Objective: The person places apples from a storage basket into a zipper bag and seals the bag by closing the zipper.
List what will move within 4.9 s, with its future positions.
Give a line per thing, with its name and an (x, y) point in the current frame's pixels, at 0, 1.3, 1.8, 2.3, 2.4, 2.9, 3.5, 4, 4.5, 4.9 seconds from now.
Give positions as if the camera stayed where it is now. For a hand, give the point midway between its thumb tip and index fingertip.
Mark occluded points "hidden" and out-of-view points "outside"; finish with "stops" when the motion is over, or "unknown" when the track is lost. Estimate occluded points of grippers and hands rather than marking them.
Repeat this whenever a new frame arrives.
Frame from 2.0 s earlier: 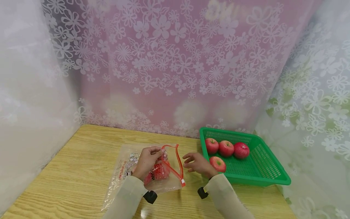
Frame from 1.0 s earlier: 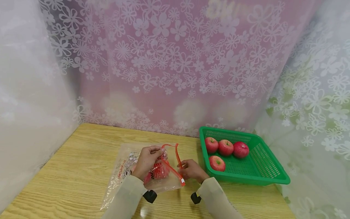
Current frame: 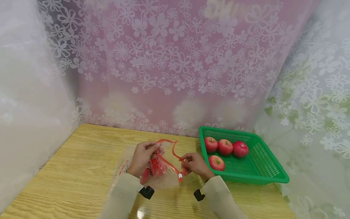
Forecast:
clear zipper bag with orange zip: (153, 170) (162, 162) (164, 164) stops
left hand: (164, 144) (161, 135) (163, 138) stops
right hand: (184, 161) (191, 148) (192, 150) (191, 148) (192, 147) (201, 144) (212, 144) (216, 146) (220, 147) (221, 149)

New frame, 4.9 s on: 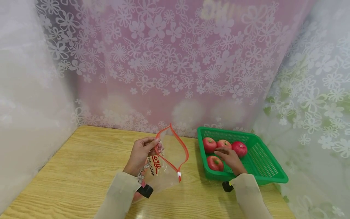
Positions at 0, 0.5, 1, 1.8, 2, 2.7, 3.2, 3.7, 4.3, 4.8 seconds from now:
right hand: (219, 150) (218, 155) (218, 158) (216, 160) (216, 162) (215, 161) (216, 160) (215, 158) (217, 153) (219, 150)

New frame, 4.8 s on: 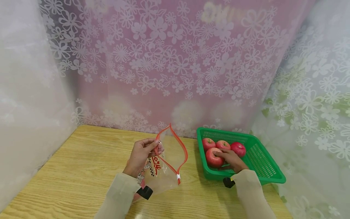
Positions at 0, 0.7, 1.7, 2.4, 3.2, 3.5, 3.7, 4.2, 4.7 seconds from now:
red-yellow apple: (214, 158) (215, 152) (207, 146) (197, 145) (183, 147) (180, 148) (179, 150) stops
right hand: (218, 150) (218, 144) (210, 138) (199, 136) (184, 139) (181, 140) (179, 142) stops

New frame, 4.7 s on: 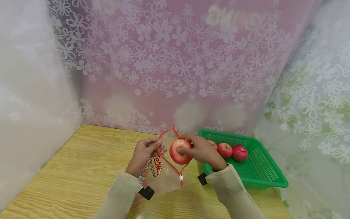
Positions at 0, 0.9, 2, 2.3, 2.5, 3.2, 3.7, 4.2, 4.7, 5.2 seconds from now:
red-yellow apple: (181, 151) (158, 173) stops
right hand: (181, 143) (196, 136) (215, 132) (220, 131) (223, 131) (231, 132) (237, 133) (241, 136) (242, 137) (244, 139)

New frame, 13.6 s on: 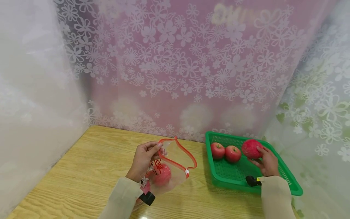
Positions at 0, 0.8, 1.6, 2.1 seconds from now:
dark red apple: (252, 149) (247, 150) (237, 155) (228, 156)
right hand: (262, 145) (258, 145) (247, 149) (238, 150)

